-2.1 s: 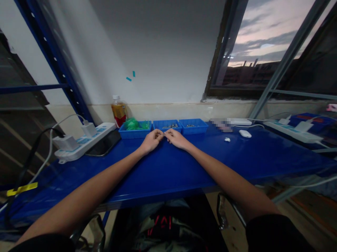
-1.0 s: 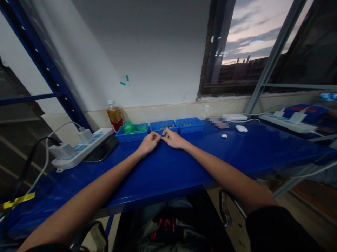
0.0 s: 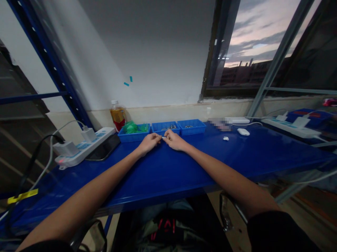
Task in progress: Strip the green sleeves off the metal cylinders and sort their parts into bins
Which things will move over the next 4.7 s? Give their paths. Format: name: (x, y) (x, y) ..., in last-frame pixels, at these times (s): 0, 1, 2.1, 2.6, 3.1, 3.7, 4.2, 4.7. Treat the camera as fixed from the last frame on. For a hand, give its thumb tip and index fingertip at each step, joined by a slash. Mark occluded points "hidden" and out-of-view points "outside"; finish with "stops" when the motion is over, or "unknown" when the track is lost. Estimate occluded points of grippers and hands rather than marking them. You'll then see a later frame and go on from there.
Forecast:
right hand: (163, 139)/(164, 137) (165, 140)/(165, 139) (164, 139)/(166, 139) (163, 139)/(164, 137) (165, 138)/(165, 142) (164, 139)/(165, 141) (165, 141)/(164, 143) (166, 144)/(166, 145)

